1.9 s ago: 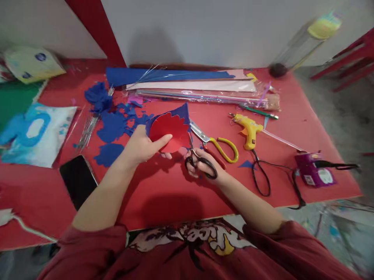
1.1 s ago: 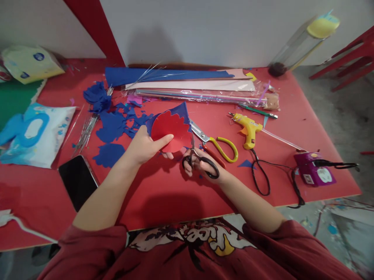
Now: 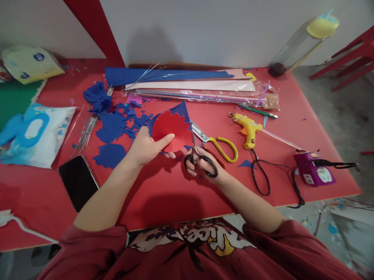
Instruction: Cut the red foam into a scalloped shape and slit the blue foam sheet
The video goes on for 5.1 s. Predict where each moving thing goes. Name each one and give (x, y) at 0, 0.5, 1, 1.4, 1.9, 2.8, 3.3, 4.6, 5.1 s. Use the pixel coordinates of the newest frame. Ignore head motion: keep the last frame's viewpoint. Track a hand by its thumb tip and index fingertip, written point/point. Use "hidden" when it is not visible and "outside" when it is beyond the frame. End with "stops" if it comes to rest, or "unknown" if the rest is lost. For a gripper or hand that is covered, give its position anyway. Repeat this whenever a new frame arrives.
left hand: (177, 136)/(172, 138) (178, 136)/(175, 142) (178, 135)/(177, 145) (179, 136)/(179, 147) (179, 136)/(181, 149) (178, 135)/(179, 148) (178, 136)/(178, 148) (180, 137)/(178, 146) (179, 136)/(177, 143)

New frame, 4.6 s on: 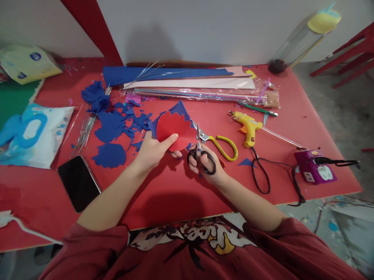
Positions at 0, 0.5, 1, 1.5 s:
left hand: (179, 136)/(177, 145) (178, 135)/(176, 143) (175, 135)/(172, 141) (173, 137)/(169, 131)

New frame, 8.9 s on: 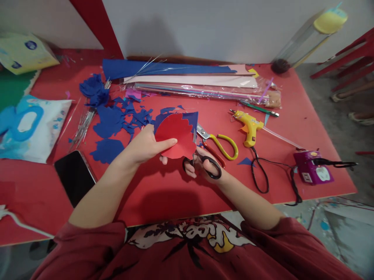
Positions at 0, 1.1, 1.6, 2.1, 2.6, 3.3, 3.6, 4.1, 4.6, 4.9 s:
red scalloped foam piece: hidden (182, 133) (191, 144) (191, 146) (183, 160) (181, 166) (181, 165) (171, 159) (157, 146) (157, 151)
blue foam sheet: hidden (191, 114) (201, 129) (200, 129) (186, 140) (182, 147) (184, 146) (174, 140) (153, 123) (154, 127)
black-handled scissors: (198, 159) (214, 141) (214, 140) (215, 141) (204, 150) (199, 156) (201, 153) (204, 148) (191, 166) (191, 164)
right hand: (205, 162)/(192, 158) (200, 146)/(207, 136) (198, 146)/(208, 138) (198, 147)/(209, 137) (190, 159)/(199, 147) (186, 166)/(194, 152) (186, 163)/(194, 151) (189, 157)/(198, 146) (185, 177)/(187, 169) (182, 175)/(188, 166)

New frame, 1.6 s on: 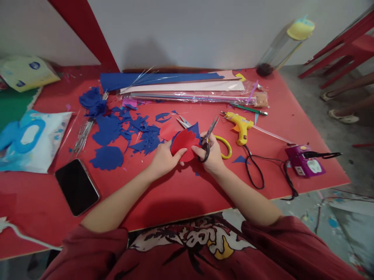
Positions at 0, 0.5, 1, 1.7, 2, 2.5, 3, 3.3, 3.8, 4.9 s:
red scalloped foam piece: (185, 145) (185, 147) (178, 161) (177, 167) (176, 166) (166, 161) (152, 149) (153, 154) (154, 163) (154, 170)
blue foam sheet: (193, 131) (192, 131) (180, 142) (176, 149) (178, 148) (168, 142) (148, 128) (149, 131) (153, 138) (157, 146)
black-handled scissors: (206, 140) (207, 141) (197, 150) (193, 156) (194, 154) (197, 149) (186, 166) (185, 164) (187, 165) (187, 172)
left hand: (187, 149)/(185, 148) (181, 154)/(179, 163) (173, 165)/(182, 159) (170, 165)/(180, 171) (166, 160)/(183, 165) (155, 155)/(172, 157) (141, 145)/(155, 140) (141, 148)/(156, 144) (143, 155)/(160, 154) (145, 160)/(163, 163)
right hand: (192, 147)/(201, 139) (192, 148)/(201, 138) (185, 160)/(192, 147) (181, 167)/(188, 153) (181, 164)/(188, 152) (184, 157)/(191, 147) (179, 176)/(182, 170) (177, 175)/(183, 167) (178, 173)/(183, 166) (181, 184)/(181, 175)

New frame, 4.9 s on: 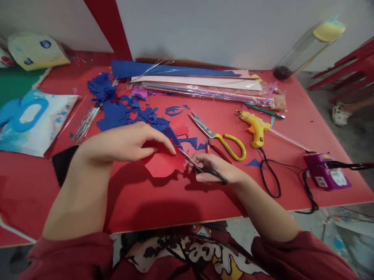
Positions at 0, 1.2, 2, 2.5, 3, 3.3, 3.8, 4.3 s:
red scalloped foam piece: (164, 162) (167, 171) (166, 171) (166, 170) (164, 168) (166, 172) stops
blue foam sheet: (169, 135) (174, 144) (174, 142) (173, 141) (171, 136) (174, 141) (176, 144) (176, 146)
black-handled scissors: (200, 168) (201, 173) (201, 173) (200, 172) (201, 171) (202, 174) (201, 175) (200, 177)
left hand: (155, 149)/(174, 155) (155, 154)/(177, 166) (157, 154)/(176, 163) (157, 155)/(171, 162) (158, 153)/(173, 160) (158, 156)/(175, 164) (158, 157)/(176, 167) (157, 158)/(174, 168)
right hand: (194, 181)/(192, 172) (199, 190)/(192, 177) (196, 187)/(191, 176) (192, 187)/(192, 174) (198, 186)/(192, 174) (200, 191)/(192, 176) (197, 191)/(194, 176) (195, 192)/(193, 178)

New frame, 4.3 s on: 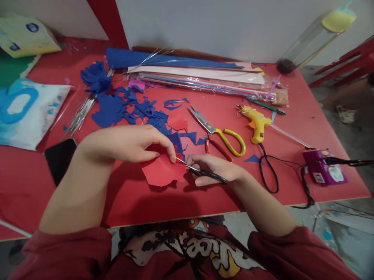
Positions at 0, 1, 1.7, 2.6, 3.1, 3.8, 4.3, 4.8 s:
red scalloped foam piece: (164, 170) (166, 164) (174, 161) (176, 158) (179, 157) (177, 155) (178, 152) (182, 153)
blue foam sheet: (174, 140) (173, 133) (178, 127) (178, 125) (179, 123) (177, 120) stops
black-handled scissors: (199, 172) (200, 166) (204, 162) (203, 161) (205, 159) stops
left hand: (154, 152)/(172, 163) (158, 150)/(168, 160) (167, 146)/(186, 149) (165, 145)/(186, 145) (169, 145)/(188, 141) (170, 143)/(188, 142) (167, 141)/(187, 137) (170, 143)/(190, 138)
right hand: (193, 187)/(191, 174) (196, 181)/(190, 171) (205, 172)/(193, 170) (202, 167)/(193, 167) (203, 162)/(193, 163) (204, 162)/(203, 167) (205, 159)/(195, 159) (207, 158)/(196, 163)

